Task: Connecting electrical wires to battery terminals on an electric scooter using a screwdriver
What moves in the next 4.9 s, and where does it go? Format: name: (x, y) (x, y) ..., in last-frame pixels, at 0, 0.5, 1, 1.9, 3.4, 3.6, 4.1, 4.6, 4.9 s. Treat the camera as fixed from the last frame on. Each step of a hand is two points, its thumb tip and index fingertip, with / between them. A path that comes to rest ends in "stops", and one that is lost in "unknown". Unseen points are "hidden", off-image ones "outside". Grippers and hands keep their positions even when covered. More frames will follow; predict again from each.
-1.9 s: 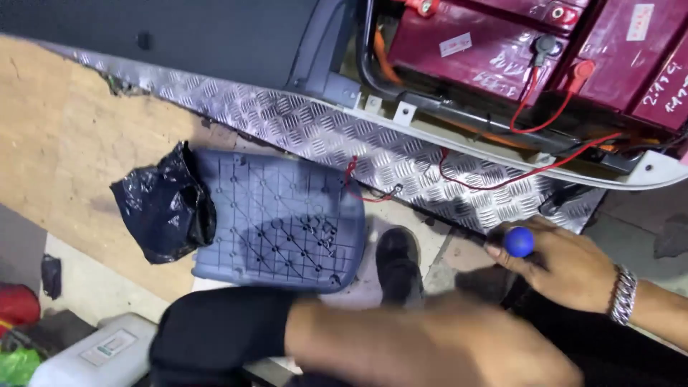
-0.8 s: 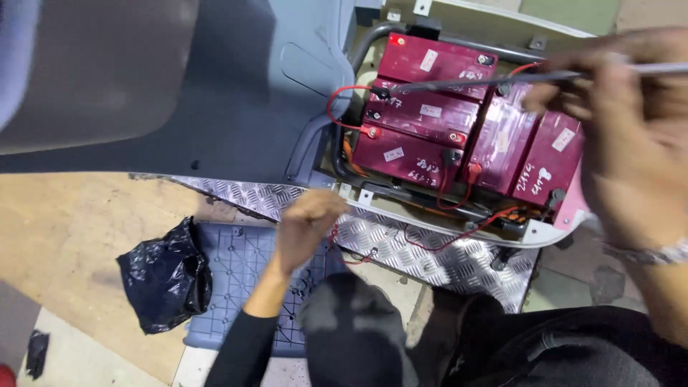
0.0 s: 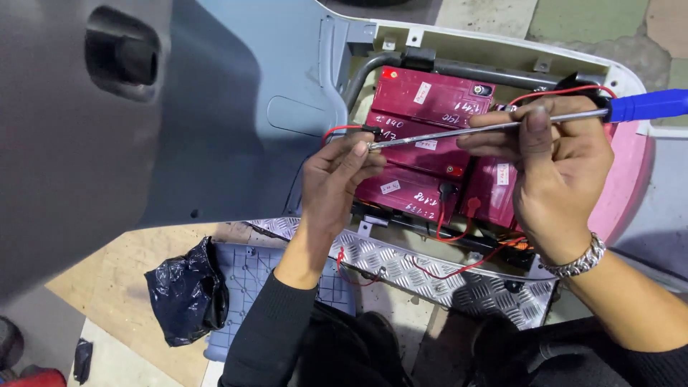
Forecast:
blue-handled screwdriver: (591, 114) (549, 132) (522, 127) (479, 142) (371, 112) (382, 114) (386, 116) (380, 109) (376, 113)
short red jumper wire with terminal caps: (327, 133) hidden hidden hidden hidden hidden (364, 200) (336, 158) (333, 161)
small silver screw: (372, 147) (373, 135) (372, 132) (376, 141) (372, 148) stops
left hand: (365, 148)/(369, 137) (368, 143)/(373, 129) (362, 141)/(372, 114) (367, 135)/(369, 131) (362, 145)/(364, 145) (363, 145)/(362, 148) (359, 143)/(350, 147) (379, 177)/(359, 145) (392, 175)/(358, 137)
right hand: (536, 110)/(524, 117) (483, 129)/(482, 123) (465, 125)/(475, 125) (428, 138)/(433, 134) (373, 136)/(375, 132) (375, 140)/(385, 138) (380, 140)/(388, 144) (378, 138)/(378, 133) (377, 139)/(388, 139)

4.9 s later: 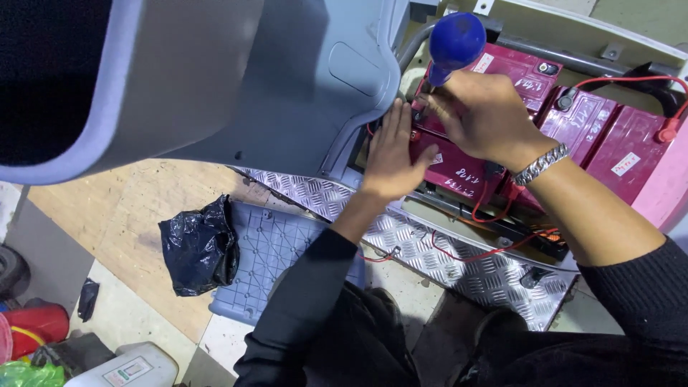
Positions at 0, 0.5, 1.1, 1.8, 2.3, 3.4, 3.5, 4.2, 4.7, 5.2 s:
blue-handled screwdriver: (439, 73) (427, 68) (435, 69) (435, 65) (423, 64) (424, 82) (423, 84) (381, 85) (386, 61) (382, 74)
short red jumper wire with terminal caps: (370, 129) hidden hidden hidden hidden hidden hidden hidden hidden (389, 137)
left hand: (436, 145)/(405, 104) (422, 120)/(420, 110) (420, 122)/(419, 112) (417, 122)/(418, 110) (417, 123)/(420, 107) (418, 121)/(416, 113) (419, 121)/(416, 116) (397, 57)/(412, 60) (428, 7)/(421, 65) (421, 34)/(417, 74)
right hand: (433, 102)/(446, 103) (417, 97)/(425, 102) (418, 101)/(429, 104) (410, 99)/(430, 101) (409, 102)/(411, 94) (413, 110)/(423, 105) (408, 106)/(415, 102) (435, 119)/(431, 112) (417, 125)/(422, 114) (423, 129)/(419, 111)

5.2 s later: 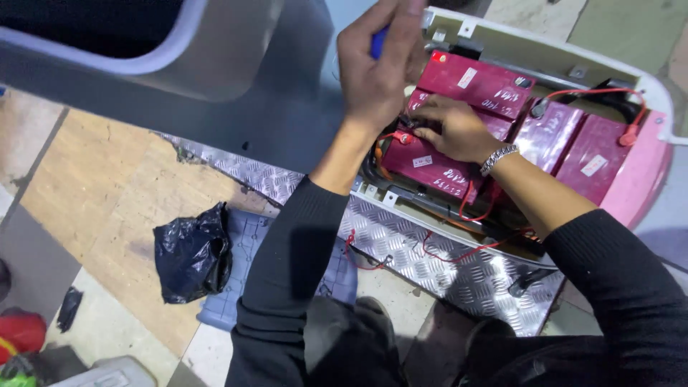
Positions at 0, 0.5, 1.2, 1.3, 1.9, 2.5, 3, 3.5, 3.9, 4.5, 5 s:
blue-handled screwdriver: (380, 45) (327, 67) (332, 52) (326, 54) (359, 151) (378, 206) (441, 293) (447, 280) (449, 283) (434, 290) (431, 272)
short red jumper wire with terminal caps: (383, 137) (376, 134) (377, 130) (368, 131) stops
short red jumper wire with terminal caps: (356, 264) (356, 264) (356, 264) (356, 264) (356, 264) (356, 264) (356, 264) (356, 264) (350, 243) (390, 271) (445, 279)
left hand: (411, 9)/(407, 50) (355, 28)/(364, 67) (354, 10)/(355, 51) (348, 12)/(350, 55) (340, 33)/(342, 79) (360, 154)/(367, 178) (408, 250)/(404, 235) (395, 236)/(395, 233) (374, 261)/(362, 261) (381, 255)/(372, 274) (397, 230)/(396, 252)
right hand: (414, 131)/(410, 115) (409, 121)/(414, 116) (409, 139)/(413, 119) (406, 139)/(416, 118) (399, 141)/(418, 111) (389, 261)/(389, 243) (448, 312)/(454, 318) (452, 300)/(462, 305) (454, 304)/(461, 306) (426, 311)/(443, 313) (429, 292)/(436, 286)

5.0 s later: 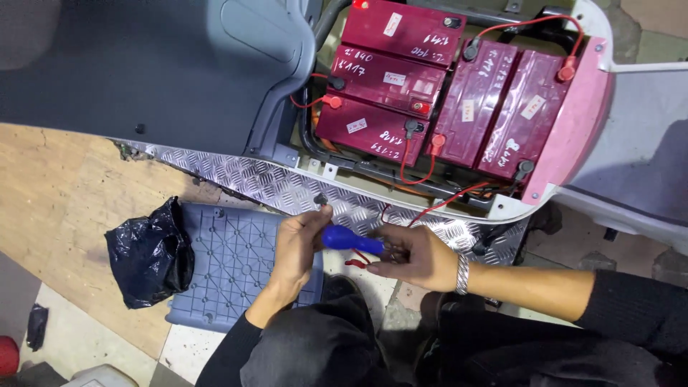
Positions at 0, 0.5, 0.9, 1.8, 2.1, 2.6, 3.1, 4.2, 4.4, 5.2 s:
blue-handled screwdriver: (372, 246) (493, 61) (500, 58) (488, 61) (437, 100) stops
short red jumper wire with terminal caps: (358, 256) (480, 105) (487, 84) (469, 80) (480, 64) (479, 67) (481, 66) stops
small silver screw: hidden hidden hidden hidden (386, 105) (382, 111) (420, 110) (424, 110) (425, 108) (419, 112)
left hand: (333, 207)/(335, 230) (397, 150)/(394, 147) (386, 107)/(385, 108) (391, 96)/(392, 98) (385, 102)/(388, 103) (381, 113)/(384, 101) (420, 112)/(418, 107) (424, 111)/(423, 111) (430, 107)/(427, 110) (416, 115)/(415, 106)
right hand: (370, 267)/(378, 260) (464, 91)/(468, 111) (482, 82)/(479, 95) (457, 90)/(493, 68) (432, 125)/(442, 107) (431, 122)/(436, 115) (428, 124)/(432, 114) stops

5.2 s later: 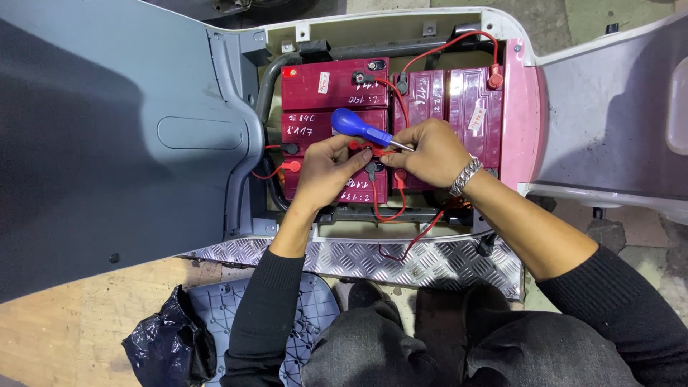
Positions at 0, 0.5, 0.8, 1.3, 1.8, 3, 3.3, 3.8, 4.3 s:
blue-handled screwdriver: (381, 138) (470, 48) (476, 133) (452, 136) (422, 150) (381, 103) (377, 107) (366, 131) (360, 107)
short red jumper wire with terminal caps: (405, 110) (407, 107) (406, 104) (405, 105) (406, 108) (372, 79) (358, 77) (389, 83) (359, 78)
left hand: (369, 157)/(366, 147) (371, 148)/(369, 151) (368, 147)/(369, 153) (367, 147)/(369, 153) (369, 151)/(371, 154) (367, 146)/(338, 163) (367, 145)/(336, 155) (366, 153)/(366, 145) (369, 156)/(369, 143)
right hand: (387, 162)/(387, 152) (436, 74)/(419, 78) (430, 136)/(426, 126) (413, 141)/(407, 136) (390, 167)/(377, 155) (371, 135)/(378, 138) (384, 141)/(388, 142) (362, 147)/(361, 146) (348, 134)/(349, 133)

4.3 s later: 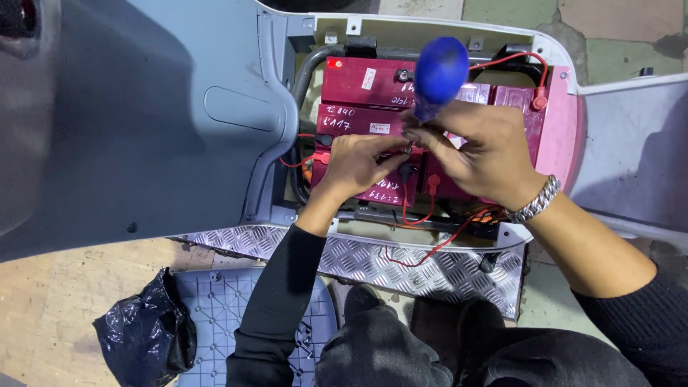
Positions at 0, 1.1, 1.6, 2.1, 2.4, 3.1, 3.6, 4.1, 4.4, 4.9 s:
blue-handled screwdriver: (429, 103) (423, 113) (410, 100) (434, 102) (434, 102) (434, 125) (440, 111) (419, 117) (454, 131) (428, 102)
short red jumper wire with terminal caps: (409, 77) (393, 79) (435, 89) (414, 79) (411, 77) (414, 80) (419, 85) (438, 97) (449, 104) (453, 105)
left hand: (405, 156)/(407, 143) (398, 156)/(403, 141) (403, 156)/(403, 146) (406, 157)/(406, 145) (406, 156)/(407, 145) (406, 159)/(404, 149) (406, 159)/(405, 149) (459, 155)/(389, 74) (482, 92)/(452, 92) (471, 41)/(434, 81)
right hand: (410, 128)/(411, 128) (409, 136)/(412, 131) (400, 132)/(409, 128) (410, 128)/(416, 127) (410, 125)/(415, 125) (410, 138)/(421, 132) (415, 134)/(422, 134) (402, 142)/(414, 125) (438, 160)/(439, 149) (427, 159)/(428, 156)

